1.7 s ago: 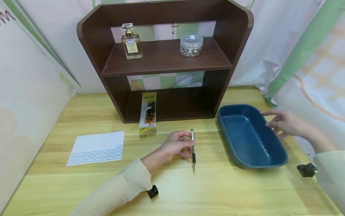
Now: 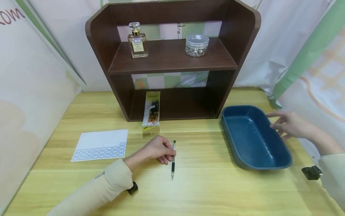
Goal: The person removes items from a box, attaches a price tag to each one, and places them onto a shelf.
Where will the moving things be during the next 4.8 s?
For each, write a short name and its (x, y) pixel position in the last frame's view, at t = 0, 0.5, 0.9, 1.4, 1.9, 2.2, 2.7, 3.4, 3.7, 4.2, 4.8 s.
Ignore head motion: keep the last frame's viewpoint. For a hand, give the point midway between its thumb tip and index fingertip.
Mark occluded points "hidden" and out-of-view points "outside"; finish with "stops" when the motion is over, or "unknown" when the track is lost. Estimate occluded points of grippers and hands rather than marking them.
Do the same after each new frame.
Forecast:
small price tag sticker: (123, 144) (123, 144) (123, 144) (123, 144) (123, 144) (121, 143) (116, 133) (123, 132) stops
left hand: (181, 153) (168, 149) (132, 139) (123, 140) (123, 142) (122, 141) (119, 135) (125, 133) stops
right hand: (276, 121) (258, 108) (221, 107) (175, 121) (157, 131) (150, 134) (140, 135) (130, 131) (130, 127) (130, 129) (129, 132)

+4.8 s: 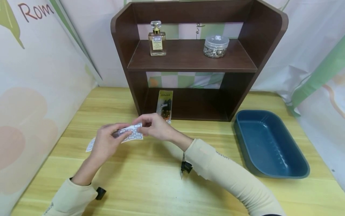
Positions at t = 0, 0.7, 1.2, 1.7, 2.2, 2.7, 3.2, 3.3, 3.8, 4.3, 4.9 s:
white sheet of blue-bordered labels: (116, 134) (116, 134) (115, 135) (112, 135) (112, 138) (116, 143) stops
small price tag sticker: (138, 125) (138, 125) (139, 126) (143, 129) (158, 130) (174, 135) (182, 145) (183, 146) (185, 149) stops
left hand: (138, 129) (139, 129) (138, 130) (133, 130) (135, 134) (136, 141) (141, 141) (144, 141) (173, 155) (185, 167) (186, 166)
right hand: (142, 128) (142, 128) (144, 130) (150, 131) (163, 132) (180, 135) (188, 145) (190, 146) stops

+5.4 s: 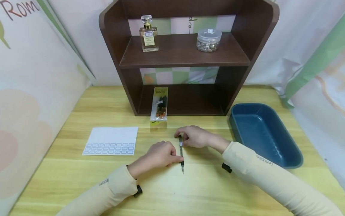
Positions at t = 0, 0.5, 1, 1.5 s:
right hand: (186, 141) (192, 135) (211, 109) (263, 48)

